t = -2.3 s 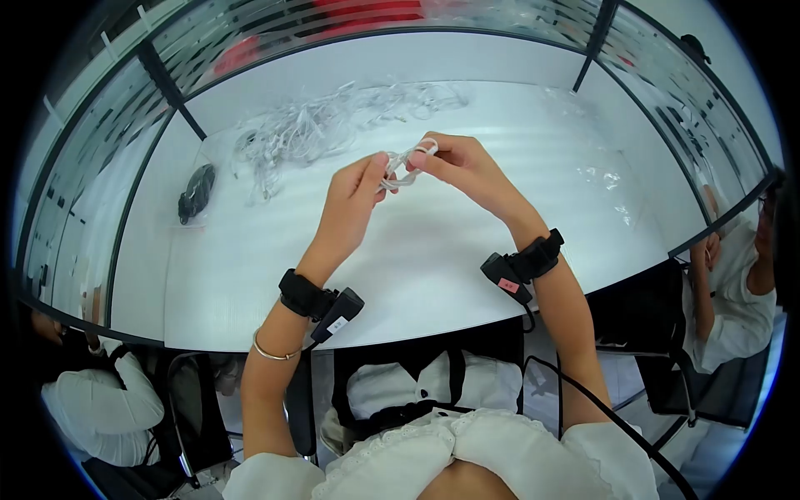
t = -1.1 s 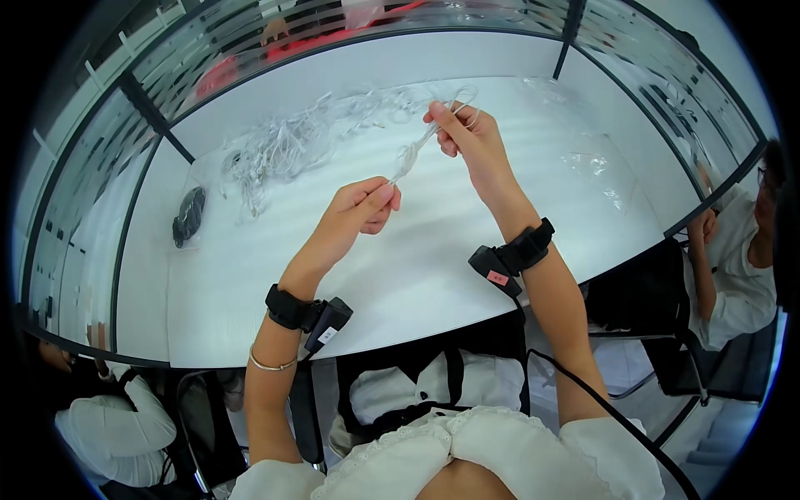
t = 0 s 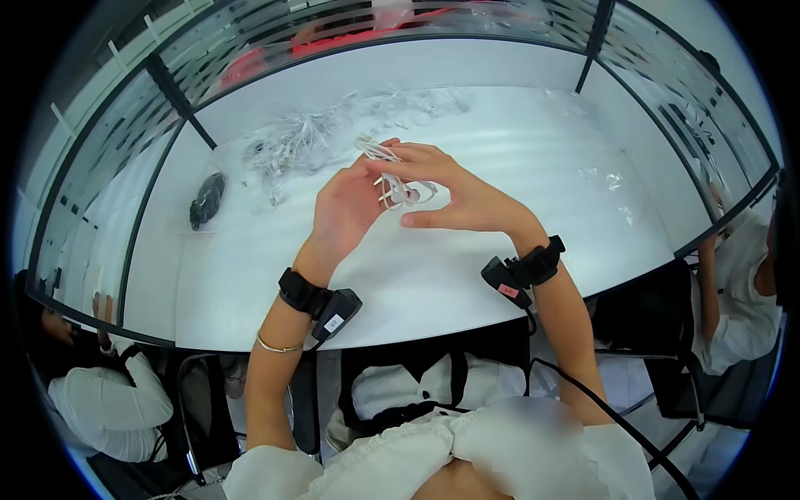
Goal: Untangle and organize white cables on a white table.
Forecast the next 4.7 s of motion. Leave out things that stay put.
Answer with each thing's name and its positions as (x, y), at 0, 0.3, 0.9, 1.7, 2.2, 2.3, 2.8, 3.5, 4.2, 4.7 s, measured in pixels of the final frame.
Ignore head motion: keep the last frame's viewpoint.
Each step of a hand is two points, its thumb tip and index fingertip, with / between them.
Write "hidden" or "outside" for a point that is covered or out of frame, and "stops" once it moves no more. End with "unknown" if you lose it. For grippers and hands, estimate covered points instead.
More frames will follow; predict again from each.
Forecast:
white earphone cable: (396, 185) (378, 190) hidden hidden hidden hidden hidden hidden hidden hidden
pile of tangled white cables: (310, 137) (310, 137) (329, 132) (354, 134) (354, 134) (354, 134) (362, 132) (394, 147) stops
left hand: (358, 158)/(393, 141) (358, 153)/(386, 159) (321, 120)/(286, 111) (295, 109)/(300, 104) (283, 121)/(260, 123) (301, 123)/(283, 118) (336, 117)/(341, 117) (320, 134)/(321, 114) (319, 167)/(320, 152) (337, 192)/(327, 163)
right hand: (407, 227)/(374, 166) (403, 244)/(373, 211) (403, 226)/(390, 221) (446, 138)/(436, 135) (459, 87)/(474, 86) (435, 93)/(452, 86) (385, 114)/(384, 106) (578, 115)/(585, 103) (584, 68)/(587, 64) (439, 108)/(429, 89)

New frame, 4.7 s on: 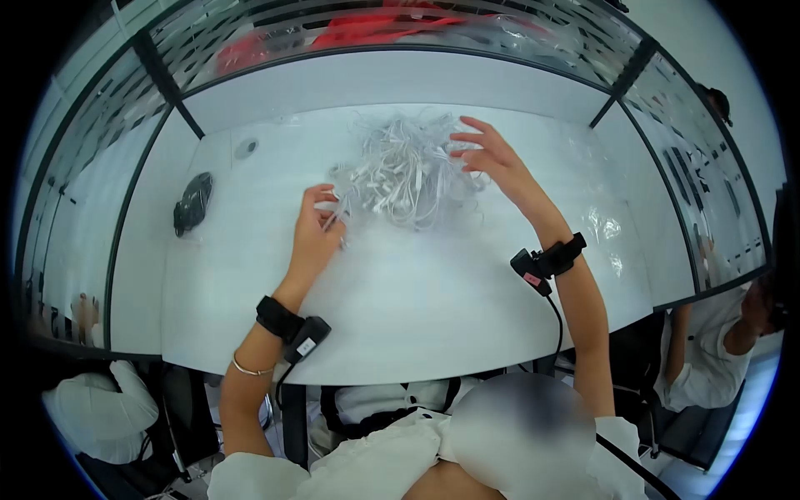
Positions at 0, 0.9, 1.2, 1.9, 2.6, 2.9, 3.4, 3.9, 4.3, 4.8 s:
pile of tangled white cables: (404, 172) (401, 172) (406, 170) (420, 176) (425, 195) (434, 202) (427, 205) (432, 163) (466, 147) (574, 175)
white earphone cable: (335, 212) (330, 203) (328, 210) (280, 183) (371, 209) (369, 219) (316, 182) (313, 181) (311, 180) (323, 185)
left hand: (343, 226)/(333, 190) (344, 205)/(336, 197) (331, 200)/(329, 196) (272, 175)/(263, 159) (379, 209)/(392, 185) (371, 209)/(388, 200) (318, 184)/(320, 170) (306, 183)/(311, 170) (304, 182)/(309, 171) (314, 183)/(322, 175)
right hand: (470, 155)/(459, 126) (431, 232)/(431, 195) (449, 222)/(459, 187) (498, 202)/(500, 167) (464, 197)/(455, 191) (506, 183)/(495, 167) (384, 298)/(355, 257) (355, 194)/(342, 169) (463, 149)/(458, 117) (594, 163)/(601, 140)

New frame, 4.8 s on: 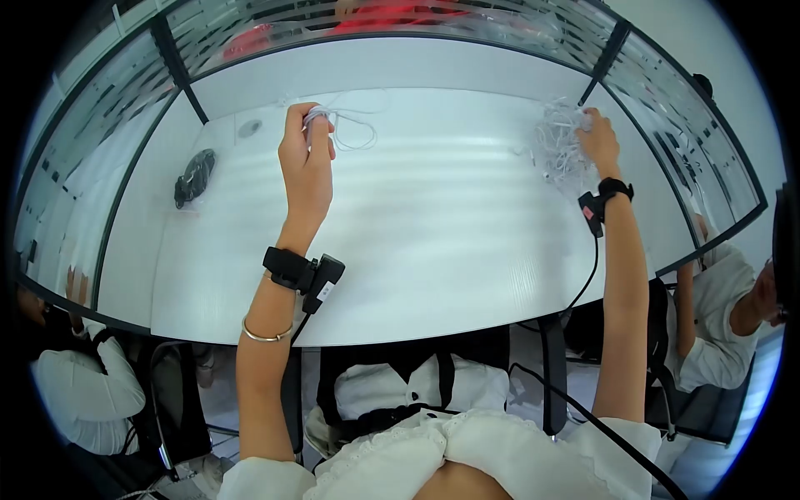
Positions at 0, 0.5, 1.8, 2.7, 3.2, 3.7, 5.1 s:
pile of tangled white cables: (562, 141) (586, 164) stops
white earphone cable: (329, 121) (349, 140) (389, 185) (404, 183) (403, 174) (407, 170) (399, 164)
left hand: (322, 118)/(329, 114) (340, 122)/(353, 127) (386, 181)/(377, 178) (386, 186)/(378, 186) (382, 174)/(384, 178) (379, 167)/(374, 177) (350, 154)/(364, 162)
right hand: (581, 132)/(585, 111) (622, 133)/(620, 129) (397, 191)/(405, 184) (400, 182)/(406, 181) (410, 169)/(414, 168) (412, 156)/(415, 162) (430, 142)/(424, 154)

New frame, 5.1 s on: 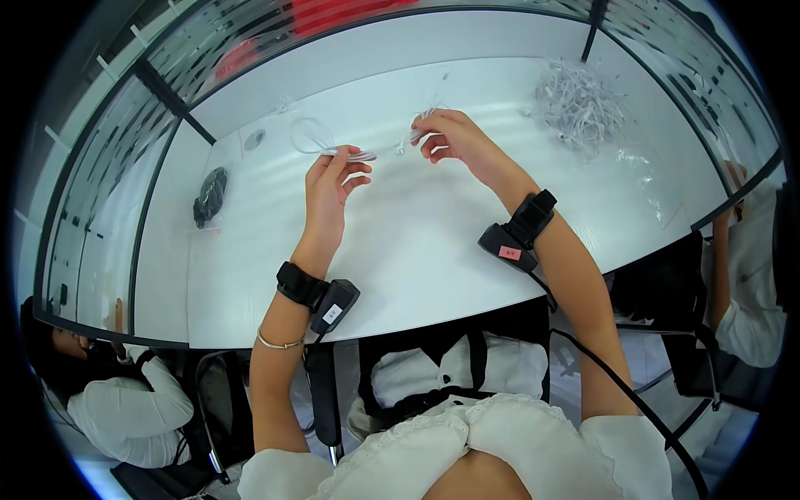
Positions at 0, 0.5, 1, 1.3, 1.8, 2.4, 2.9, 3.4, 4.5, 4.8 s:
white earphone cable: (374, 149) (381, 136) (382, 136) (369, 133) stops
white earphone cable: hidden hidden hidden hidden hidden hidden (475, 90) (384, 155) stops
left hand: (339, 147)/(357, 152) (331, 152)/(346, 155) (322, 153)/(335, 154) (323, 158)/(326, 155) (323, 159)/(303, 144) (337, 163)/(337, 149) (343, 164)/(347, 152) (370, 173)/(361, 139) (379, 166)/(379, 146) (379, 161)/(374, 152)
right hand: (418, 118)/(415, 132) (422, 115)/(425, 115) (445, 100)/(440, 103) (463, 107)/(467, 92) (526, 122)/(530, 98) (534, 114)/(539, 101) (464, 90)/(456, 81) (388, 133)/(365, 129) (399, 155)/(406, 146) (398, 163)/(405, 155)

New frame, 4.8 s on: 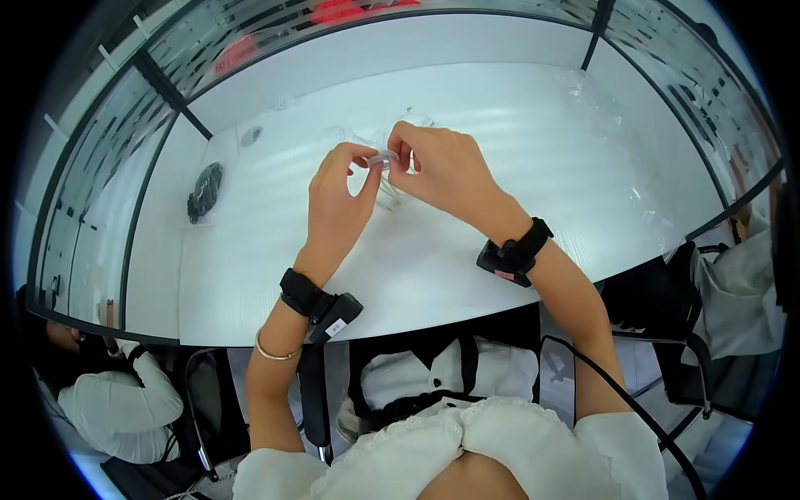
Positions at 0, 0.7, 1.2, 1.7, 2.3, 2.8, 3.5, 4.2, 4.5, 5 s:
white earphone cable: (385, 162) (395, 167) (385, 156) (388, 168) (392, 169) (395, 158) (393, 154) (395, 159) (393, 156) (399, 178)
left hand: (378, 164)/(373, 155) (383, 168)/(385, 173) (362, 160)/(364, 158) (370, 174)/(371, 171) (373, 173)/(372, 169) (379, 172)/(371, 168) (369, 162)/(365, 163) (368, 177)/(365, 166) (365, 168)/(363, 166) (371, 180)/(370, 172)
right hand: (397, 167)/(405, 159) (404, 154)/(411, 155) (406, 147)/(412, 155) (403, 158)/(417, 161) (410, 167)/(427, 168) (417, 138)/(428, 150) (425, 140)/(429, 147) (411, 147)/(404, 144) (417, 142)/(401, 144) (412, 177)/(407, 174)

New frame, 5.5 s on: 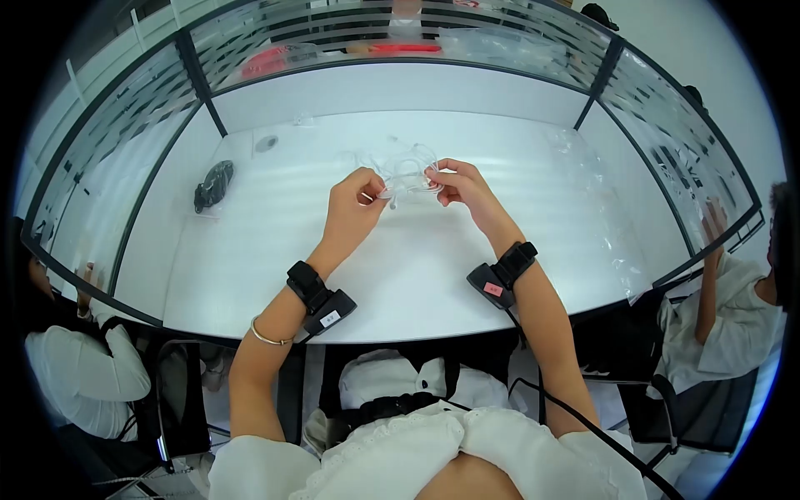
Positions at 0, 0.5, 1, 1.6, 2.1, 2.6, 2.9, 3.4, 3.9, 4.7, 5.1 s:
white earphone cable: (410, 186) (408, 195) (394, 185) (384, 194) (396, 195) (396, 195) (392, 197) (395, 200) (393, 206) (395, 202) (408, 205)
left hand: (388, 196)/(380, 192) (398, 203)/(391, 201) (379, 182)/(382, 187) (378, 182)/(376, 187) (405, 219)/(409, 195) (388, 192)/(390, 191) (386, 191)/(391, 186) (393, 201)/(386, 207) (388, 195)/(382, 197) (396, 203)/(393, 195) (400, 207)/(403, 199)
right hand: (430, 173)/(430, 181) (421, 181)/(420, 183) (419, 174)/(415, 170) (401, 199)/(403, 197) (422, 178)/(421, 169) (407, 201)/(412, 192) (403, 197)/(400, 199) (403, 197)/(406, 191) (406, 197)/(410, 196) (408, 191)/(409, 194) (418, 180)/(413, 197)

